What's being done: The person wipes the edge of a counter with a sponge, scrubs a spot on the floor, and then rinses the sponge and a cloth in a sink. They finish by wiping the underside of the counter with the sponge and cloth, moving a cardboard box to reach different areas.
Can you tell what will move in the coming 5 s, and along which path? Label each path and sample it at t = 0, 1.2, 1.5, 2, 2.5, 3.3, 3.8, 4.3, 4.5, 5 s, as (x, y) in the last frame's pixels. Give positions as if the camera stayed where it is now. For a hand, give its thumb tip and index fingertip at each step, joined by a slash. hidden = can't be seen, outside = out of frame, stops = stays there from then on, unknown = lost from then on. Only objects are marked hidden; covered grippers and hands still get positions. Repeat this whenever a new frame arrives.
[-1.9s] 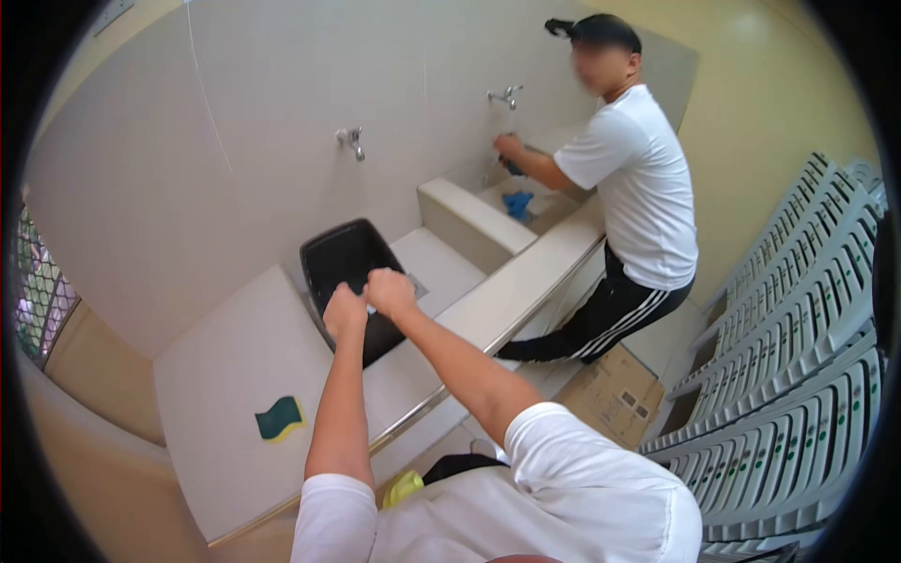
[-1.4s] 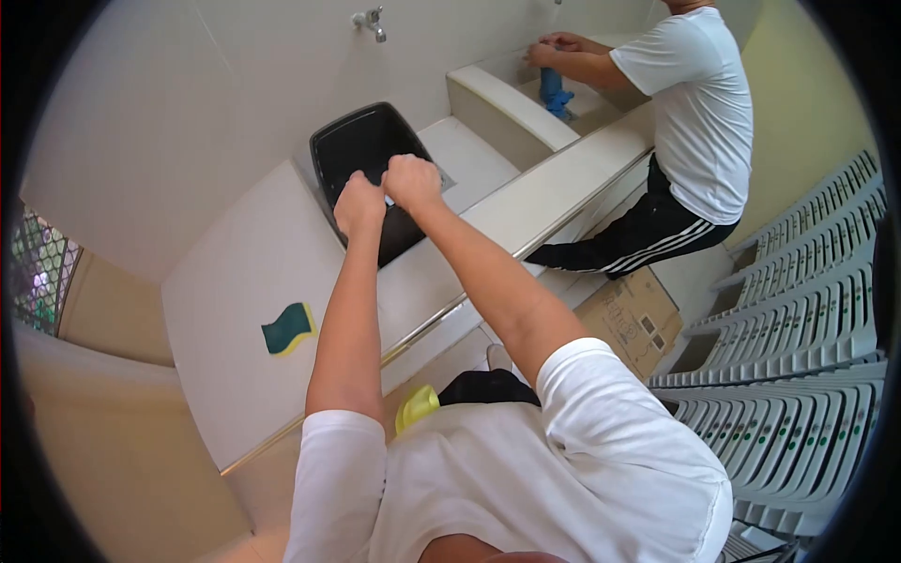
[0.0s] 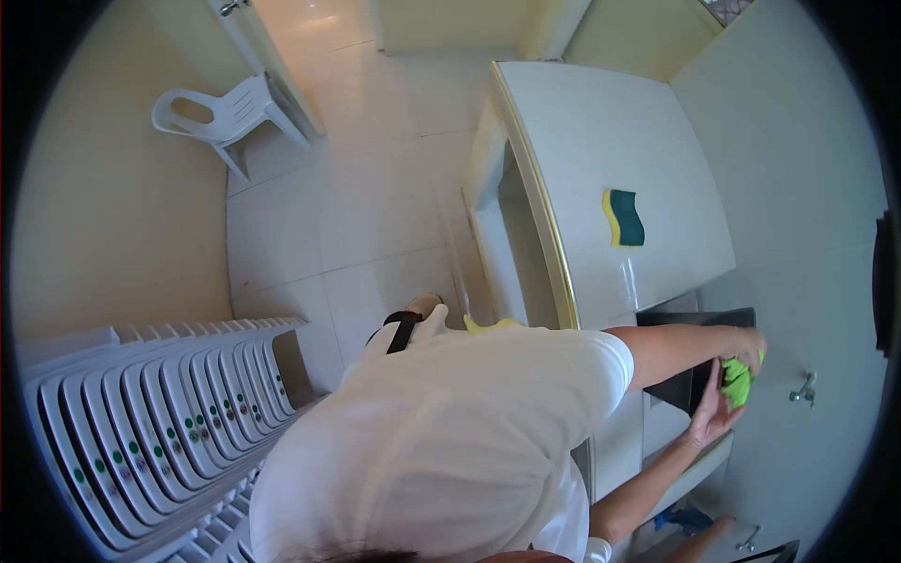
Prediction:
lime green cloth: (738, 380) (725, 362) (736, 368) (743, 370) (735, 483) (482, 396) (451, 399) (439, 397) (459, 388) (563, 330)
green and yellow sponge: (624, 218) (624, 218) (624, 218) (624, 218) (624, 218) (629, 222) (525, 313) (466, 302) (473, 286) (518, 320)
left hand: (747, 372)/(752, 363) (749, 354)/(744, 336) (738, 368)/(735, 354) (744, 344)/(748, 333) (741, 409)/(747, 406) (625, 230)/(638, 240) (521, 314)/(527, 329) (471, 299)/(476, 307) (478, 285)/(482, 291) (518, 326)/(525, 330)
right hand: (743, 397)/(746, 361) (719, 358)/(736, 343) (735, 370)/(735, 371) (743, 378)/(748, 375) (767, 491)/(772, 493) (520, 401)/(532, 401) (484, 421)/(485, 420) (466, 416)/(468, 414) (490, 403)/(492, 404) (510, 379)/(512, 382)

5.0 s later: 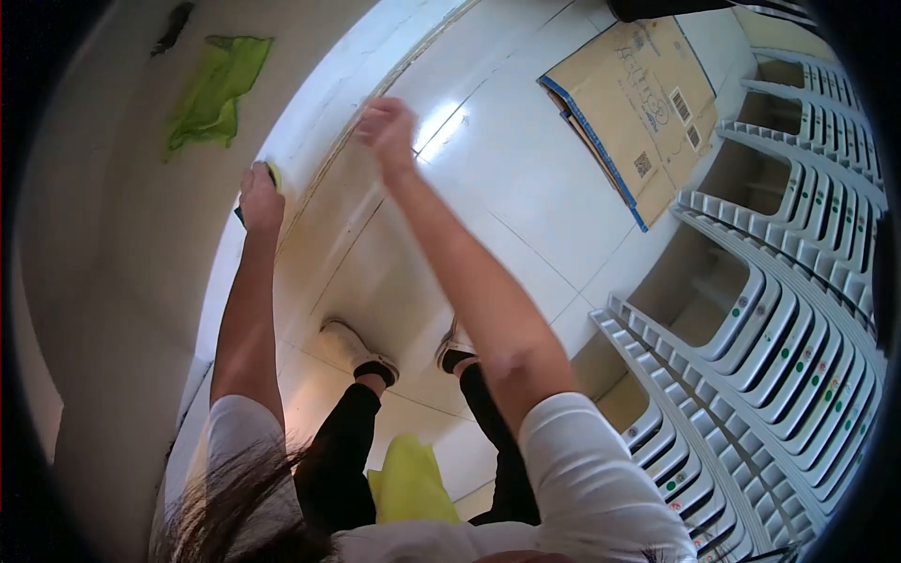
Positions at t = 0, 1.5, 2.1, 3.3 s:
green and yellow sponge: (263, 186) (277, 195) stops
flattened cardboard box: (633, 113) (636, 110) (619, 126) (407, 222)
left hand: (265, 185)/(261, 165) (274, 182)/(278, 164) (274, 180)/(278, 162) (282, 177)/(277, 158)
right hand: (372, 108)/(375, 96) (600, 109)/(595, 104) (593, 143)/(595, 145) (471, 222)/(481, 217)

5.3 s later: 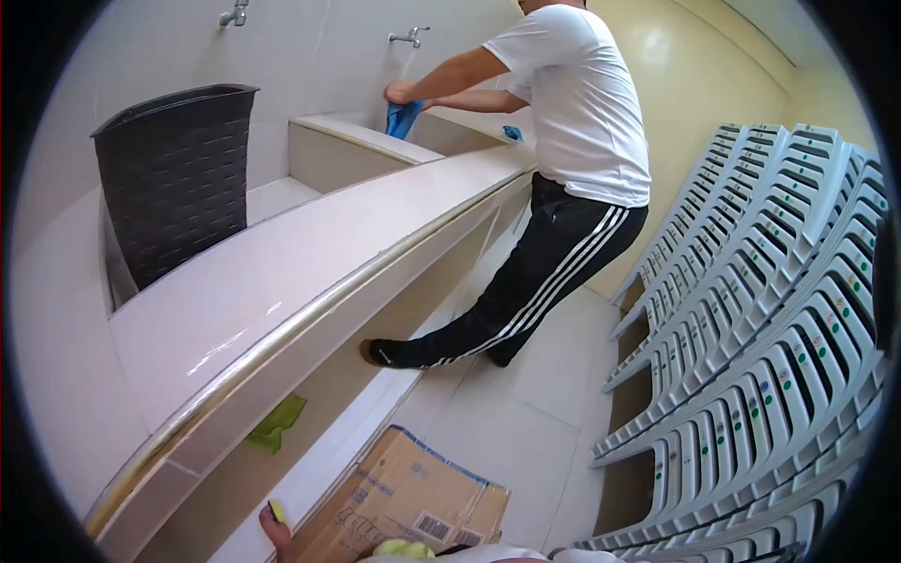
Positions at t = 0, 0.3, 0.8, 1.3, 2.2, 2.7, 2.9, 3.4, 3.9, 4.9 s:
green and yellow sponge: (277, 512) (271, 540) (263, 556) (261, 555) (266, 557) (267, 555) (266, 555) (268, 557) (267, 556) (262, 549)
left hand: (276, 511)/(272, 502) (265, 538)/(263, 531) (257, 552)/(255, 544) (255, 553)/(251, 543) (259, 556)/(257, 544) (259, 552)/(258, 543) (259, 552)/(258, 543) (260, 555)/(259, 545) (259, 552)/(258, 543) (250, 543)/(249, 534)
right hand: (522, 547)/(521, 550) (492, 518)/(496, 517) (353, 157)/(350, 151) (305, 167)/(300, 167) (301, 172)/(297, 172) (300, 172)/(296, 173) (298, 171)/(294, 171) (301, 172)/(297, 172) (303, 173)/(297, 173) (338, 147)/(329, 134)

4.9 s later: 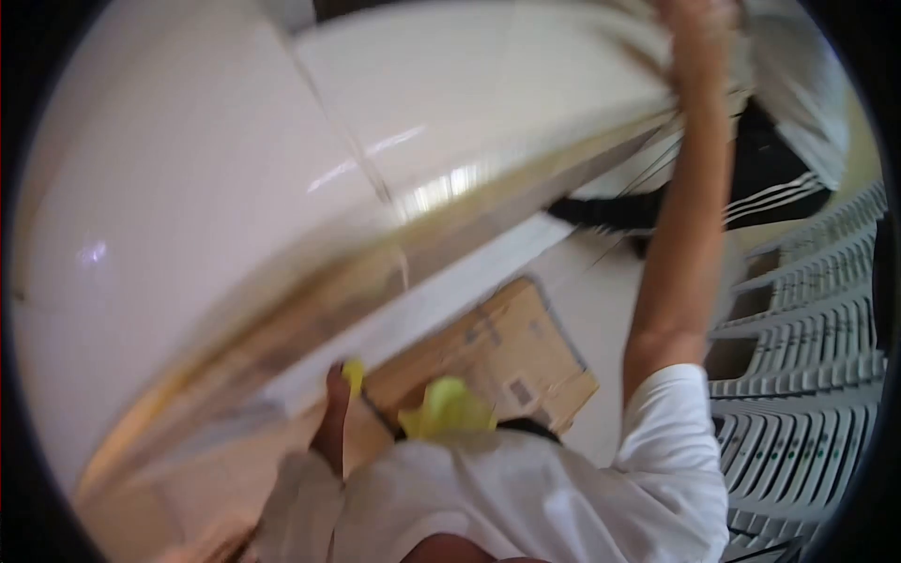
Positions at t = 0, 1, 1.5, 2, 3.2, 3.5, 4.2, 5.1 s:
lime green cloth: hidden (408, 229) (420, 221) (459, 254) (445, 280) (379, 321) (334, 342) (310, 346)
green and yellow sponge: (352, 376) (391, 298) (390, 296) (387, 296) (391, 312) (344, 352) (315, 361) (291, 382)
left hand: (342, 368)/(344, 358) (401, 300)/(394, 296) (397, 301)/(388, 294) (394, 299)/(384, 293) (405, 311)/(400, 305) (355, 352)/(352, 346) (322, 354)/(315, 354) (300, 377)/(292, 378)
right hand: outside (487, 296)/(483, 288) (396, 228)/(398, 212) (432, 256)/(436, 243) (432, 297)/(424, 279) (369, 343)/(358, 324) (333, 355)/(325, 343) (312, 366)/(302, 358)

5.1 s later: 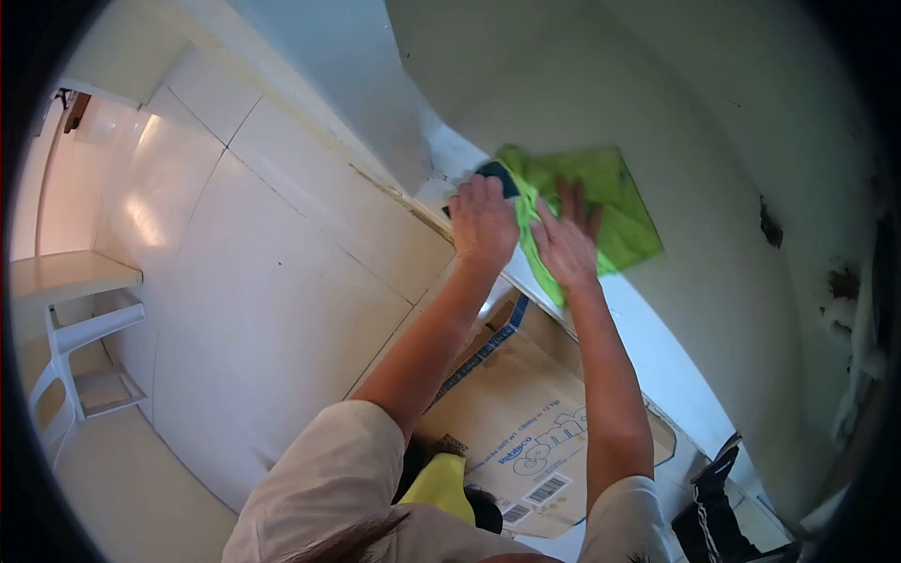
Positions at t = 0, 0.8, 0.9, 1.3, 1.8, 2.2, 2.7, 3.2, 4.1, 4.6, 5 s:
lime green cloth: (584, 211) (526, 116) (529, 116) (531, 119) (699, 277) (691, 239) (682, 258) (647, 290) (719, 435) (731, 441) (729, 433)
green and yellow sponge: (487, 184) (477, 183) (477, 184) (479, 184) (483, 186) (482, 182) (490, 184) (495, 163) (714, 410) stops
left hand: (507, 201)/(498, 186) (487, 202)/(478, 189) (488, 204)/(479, 191) (487, 201)/(480, 190) (492, 198)/(485, 190) (491, 199)/(483, 189) (499, 198)/(488, 193) (503, 175)/(493, 157) (708, 424)/(724, 416) stops
right hand: (536, 219)/(540, 193) (475, 114)/(504, 77) (474, 127)/(498, 90) (473, 116)/(501, 77) (698, 266)/(720, 258) (673, 186)/(701, 197) (676, 248)/(689, 230) (630, 255)/(653, 256) (726, 425)/(735, 421) (739, 432)/(746, 434) (731, 419)/(741, 415)

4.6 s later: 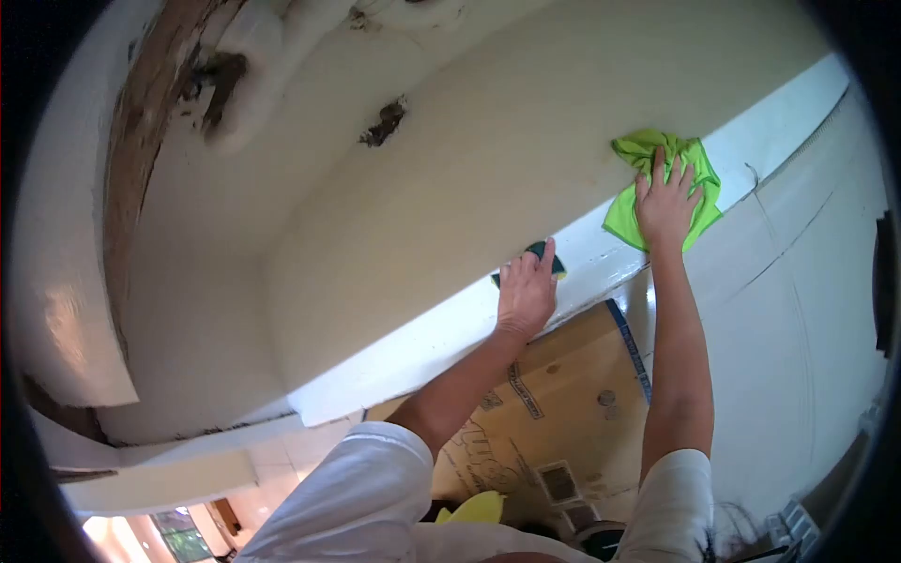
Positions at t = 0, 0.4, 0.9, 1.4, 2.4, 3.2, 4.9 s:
lime green cloth: (664, 189) (609, 218) (630, 193) (552, 267) (551, 264) (625, 169) (406, 303)
green and yellow sponge: (532, 265) (533, 262) (514, 166) (485, 260) (426, 304) (576, 165) (289, 381)
left hand: (553, 276)/(550, 238) (551, 281)/(546, 241) (532, 161)/(526, 150) (498, 266)/(495, 254) (416, 292)/(416, 281) (593, 178)/(589, 159) (301, 386)/(294, 380)
right hand: (646, 171)/(662, 147) (577, 217)/(582, 189) (596, 170)/(607, 145) (510, 272)/(518, 245) (512, 265)/(514, 236) (612, 157)/(617, 141) (404, 305)/(393, 283)

